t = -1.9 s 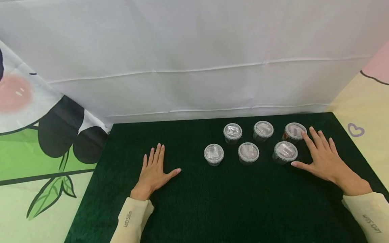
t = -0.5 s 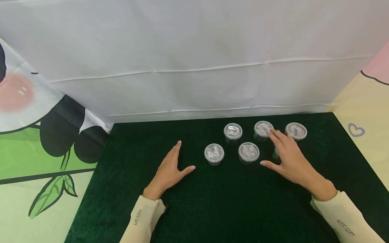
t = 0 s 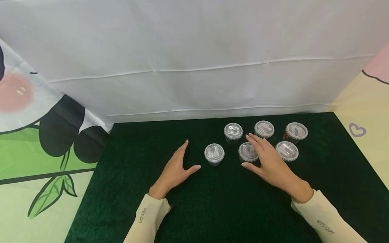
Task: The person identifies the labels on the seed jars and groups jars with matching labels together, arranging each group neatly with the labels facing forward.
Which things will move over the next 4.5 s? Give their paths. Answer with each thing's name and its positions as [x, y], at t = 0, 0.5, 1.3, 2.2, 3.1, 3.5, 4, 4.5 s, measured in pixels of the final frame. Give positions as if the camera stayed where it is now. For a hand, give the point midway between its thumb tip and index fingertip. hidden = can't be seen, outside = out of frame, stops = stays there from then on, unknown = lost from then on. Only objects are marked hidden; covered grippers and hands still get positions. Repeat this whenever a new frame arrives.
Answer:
seed jar with purple label: [215, 155] [215, 155] [215, 155] [214, 154] [213, 157] [212, 159] stops
left hand: [188, 152] [195, 152] [202, 152] [203, 151] [201, 155] stops
right hand: [239, 150] [223, 153] [215, 154] stops

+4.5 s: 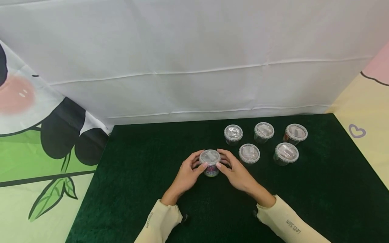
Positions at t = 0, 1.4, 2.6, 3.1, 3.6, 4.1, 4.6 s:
seed jar with purple label: [210, 163] [210, 167] [201, 166] [190, 163] [180, 159] [171, 156] [165, 152]
left hand: [201, 156] [200, 159] [192, 158] [180, 155] [169, 152] [161, 149] [154, 146]
right hand: [212, 156] [210, 159] [202, 157] [190, 154] [179, 151] [170, 148] [164, 145]

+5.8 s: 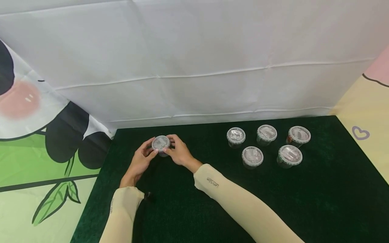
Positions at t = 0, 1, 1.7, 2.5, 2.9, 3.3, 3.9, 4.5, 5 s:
left hand: [151, 143] [150, 144] [149, 141] [166, 145] [176, 149] [186, 153] [194, 155] [200, 157] [207, 158]
right hand: [161, 142] [161, 142] [171, 139] [184, 140] [193, 145] [204, 147] [216, 149] [234, 152] [243, 152]

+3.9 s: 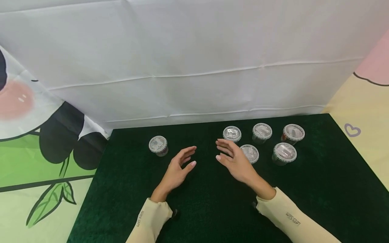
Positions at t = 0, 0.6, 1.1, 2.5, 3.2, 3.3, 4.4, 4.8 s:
left hand: [190, 154] [197, 156] [204, 157] [220, 158] [227, 159] [229, 159] [235, 160] [231, 160]
right hand: [213, 148] [230, 150] [239, 150] [250, 154] [248, 155] [247, 155] [247, 154] [244, 156]

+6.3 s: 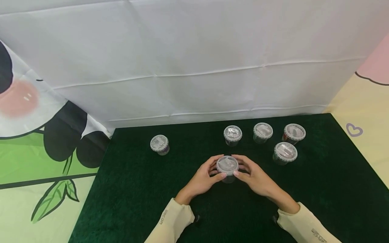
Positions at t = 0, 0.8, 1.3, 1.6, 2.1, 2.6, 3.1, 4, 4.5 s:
seed jar with red label: [227, 169] [222, 173] [220, 171] [219, 171] [222, 173] stops
left hand: [219, 163] [213, 164] stops
right hand: [228, 163] [224, 164] [220, 164] stops

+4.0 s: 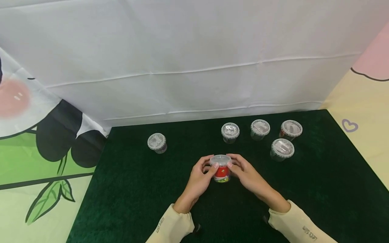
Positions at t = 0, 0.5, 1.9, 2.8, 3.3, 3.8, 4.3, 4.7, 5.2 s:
seed jar with red label: [221, 169] [221, 169] [220, 170] [219, 170] [219, 171] [217, 172] [206, 174] [193, 174] [177, 175]
left hand: [211, 159] [211, 161] [209, 161] [208, 160] [208, 161] [207, 162] [196, 165] [181, 166] [165, 167]
right hand: [222, 158] [219, 160] [219, 160] [220, 159] [218, 159] [217, 161] [206, 163] [191, 164] [175, 166]

